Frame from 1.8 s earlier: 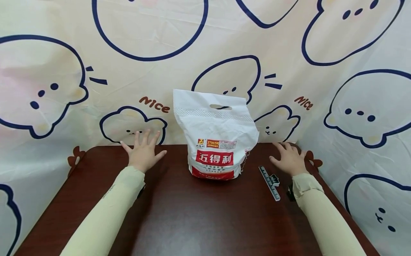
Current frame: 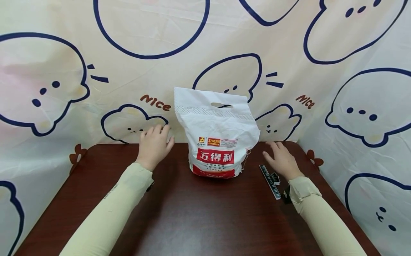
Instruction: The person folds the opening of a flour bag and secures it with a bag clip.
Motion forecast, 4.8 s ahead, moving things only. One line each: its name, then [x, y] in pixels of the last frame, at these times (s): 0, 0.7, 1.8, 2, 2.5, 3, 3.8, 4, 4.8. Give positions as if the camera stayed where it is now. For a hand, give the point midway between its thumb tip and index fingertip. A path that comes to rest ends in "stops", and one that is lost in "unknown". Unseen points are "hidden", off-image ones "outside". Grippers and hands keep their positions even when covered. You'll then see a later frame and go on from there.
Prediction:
left hand: [167, 132] [167, 126] [170, 116] [172, 114] [178, 112] [187, 108] [195, 102] [198, 99] [207, 98]
right hand: [261, 148] [259, 146] [254, 145] [253, 145] [251, 146] [248, 148] [250, 145] stops

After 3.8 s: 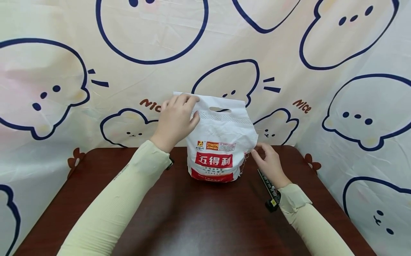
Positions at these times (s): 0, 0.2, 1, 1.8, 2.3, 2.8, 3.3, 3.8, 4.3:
left hand: [194, 106] [197, 103] [206, 102] [212, 101] [215, 102] stops

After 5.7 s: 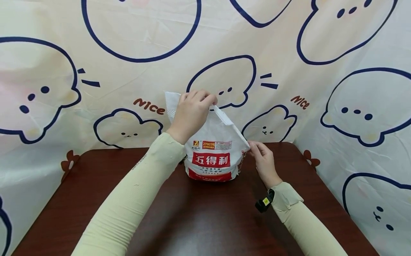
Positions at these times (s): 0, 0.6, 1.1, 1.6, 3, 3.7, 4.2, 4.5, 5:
left hand: [209, 103] [209, 103] [208, 104] [207, 103] [218, 113] [216, 116] [214, 114] [213, 111] [211, 110]

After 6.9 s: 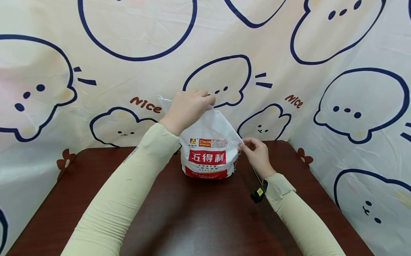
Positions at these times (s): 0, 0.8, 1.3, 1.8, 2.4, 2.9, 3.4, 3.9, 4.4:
right hand: [236, 143] [236, 142] [236, 142] [236, 143] [236, 143] [236, 144] [239, 145] [245, 147] [249, 149]

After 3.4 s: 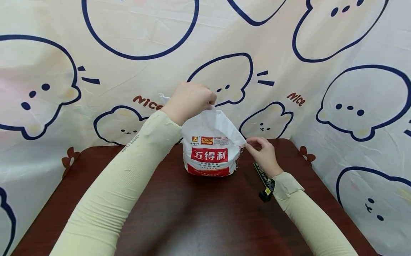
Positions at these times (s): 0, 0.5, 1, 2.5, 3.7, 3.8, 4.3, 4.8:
right hand: [241, 143] [247, 145] [251, 148] [257, 159] [261, 165] [261, 165] [263, 168] [263, 171]

